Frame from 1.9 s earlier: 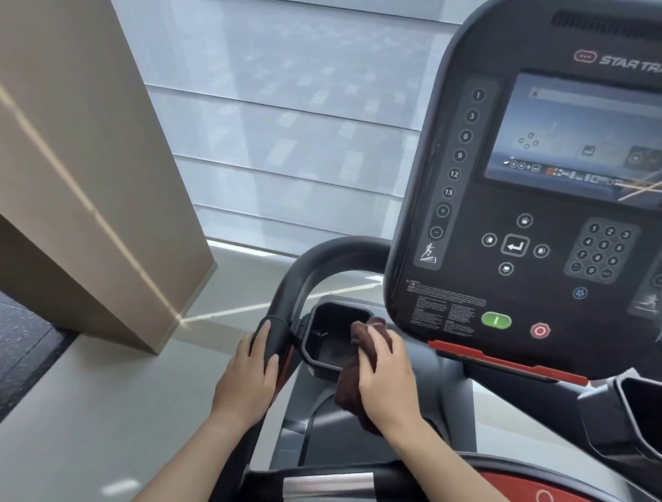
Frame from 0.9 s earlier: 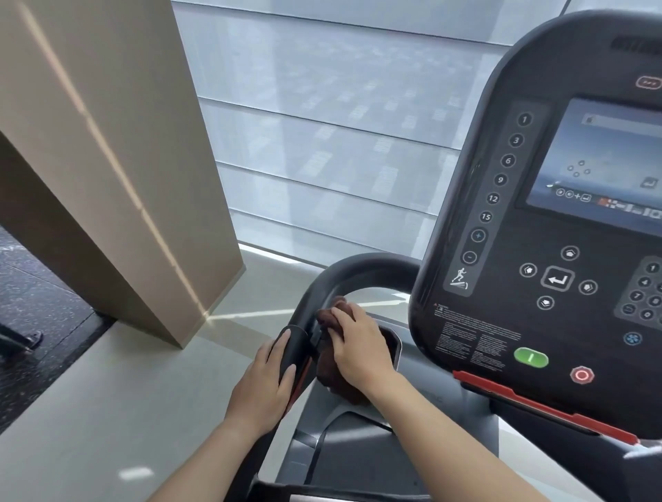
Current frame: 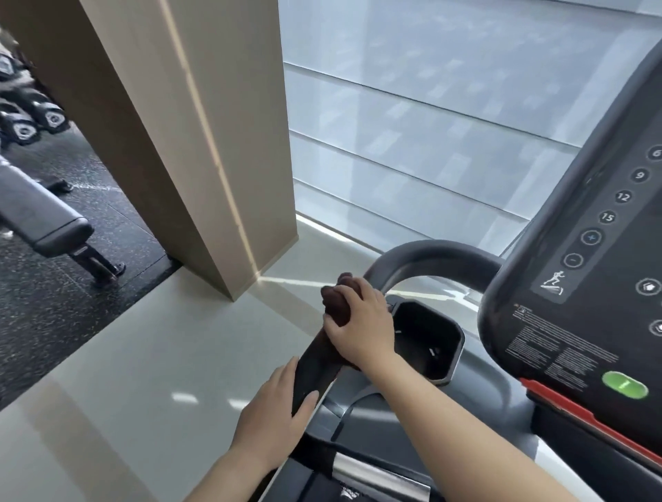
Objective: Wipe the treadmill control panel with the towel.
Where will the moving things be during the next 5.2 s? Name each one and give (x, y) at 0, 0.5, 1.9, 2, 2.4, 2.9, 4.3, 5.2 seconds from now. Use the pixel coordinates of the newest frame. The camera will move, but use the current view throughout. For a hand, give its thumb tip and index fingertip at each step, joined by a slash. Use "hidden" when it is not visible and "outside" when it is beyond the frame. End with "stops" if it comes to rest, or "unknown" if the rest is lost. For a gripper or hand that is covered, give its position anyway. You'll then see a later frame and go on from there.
dark brown towel: (338, 308) (302, 352) (272, 398) (261, 422) (233, 456) outside outside outside
left hand: (314, 386)/(297, 349) (259, 466)/(248, 412) outside/(199, 484) outside/(199, 482) outside outside outside outside
right hand: (326, 314)/(333, 290) (280, 351)/(297, 331) (258, 392)/(263, 370) (244, 423)/(250, 396) (211, 458)/(226, 425) outside/(174, 496) outside outside

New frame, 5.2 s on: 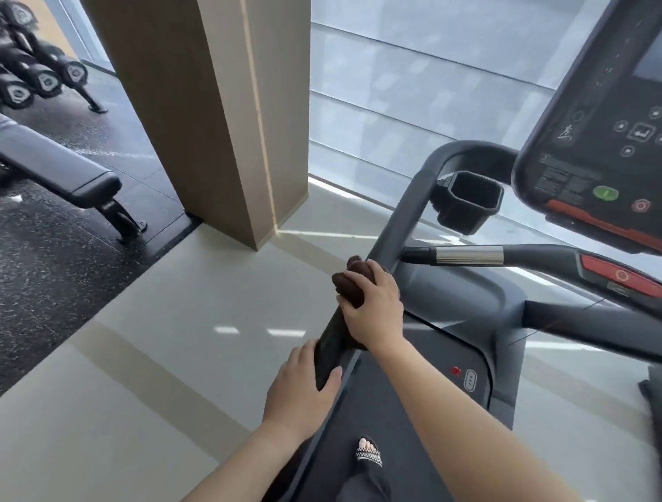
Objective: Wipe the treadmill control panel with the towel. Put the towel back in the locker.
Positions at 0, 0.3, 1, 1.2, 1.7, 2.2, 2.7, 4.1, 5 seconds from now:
dark brown towel: (352, 290) (351, 302) (344, 313) (338, 322) (317, 376) (345, 332) (348, 343) (276, 418) (243, 482)
left hand: (338, 364)/(324, 337) (341, 365)/(327, 338) (325, 380)/(315, 355) (301, 385)/(299, 365) (263, 382)/(272, 364) (297, 324)/(303, 311) (329, 296)/(339, 286) (366, 317)/(374, 322) (310, 444)/(318, 452)
right hand: (340, 296)/(344, 271) (336, 308)/(339, 284) (326, 326)/(326, 299) (319, 336)/(327, 304) (292, 388)/(321, 350) (325, 338)/(348, 306) (331, 335)/(356, 307) (272, 397)/(297, 380) (257, 489)/outside

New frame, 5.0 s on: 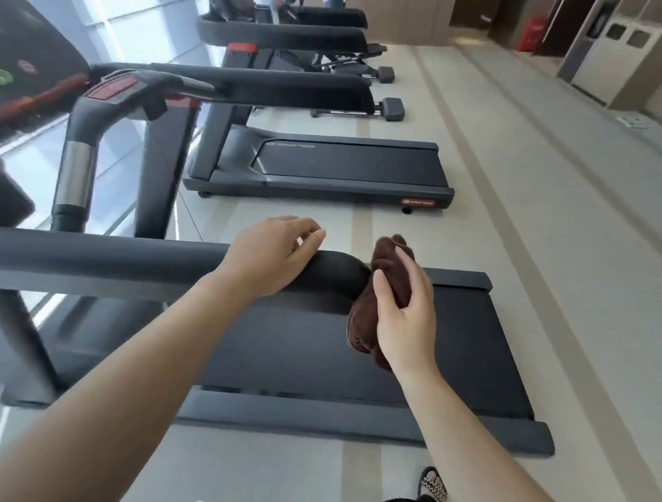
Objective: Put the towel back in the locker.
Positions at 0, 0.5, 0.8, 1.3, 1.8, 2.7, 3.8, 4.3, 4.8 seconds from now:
dark brown towel: (379, 298) (381, 300) (474, 347) outside outside outside outside outside outside
left hand: (322, 229)/(324, 237) (335, 231)/(333, 242) (460, 257)/(452, 261) outside outside outside outside outside outside
right hand: (375, 273)/(389, 247) (359, 292)/(378, 254) (455, 334)/(463, 303) outside outside outside outside outside outside

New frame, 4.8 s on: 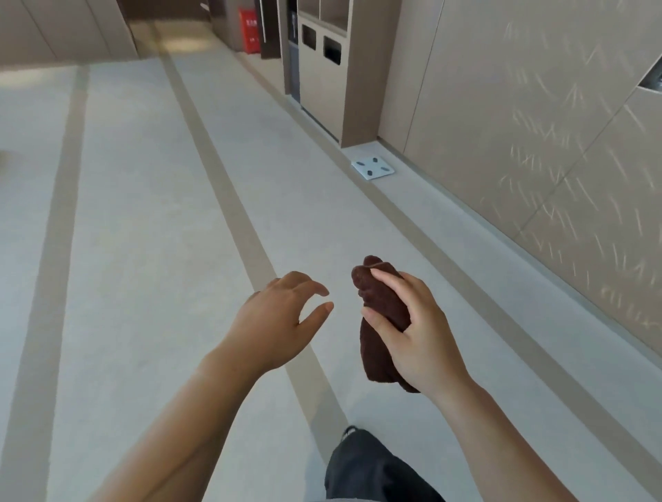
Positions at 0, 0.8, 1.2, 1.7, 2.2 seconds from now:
dark brown towel: (384, 321) (317, 97) (306, 58) (296, 28) (296, 10)
left hand: (331, 303)/(330, 291) (297, 92)/(296, 97) (290, 53)/(291, 58) (284, 21)/(285, 27) (289, 5)/(290, 8)
right hand: (364, 309)/(369, 270) (309, 94)/(308, 82) (300, 55)/(302, 46) (292, 26)/(292, 20) (293, 7)/(294, 2)

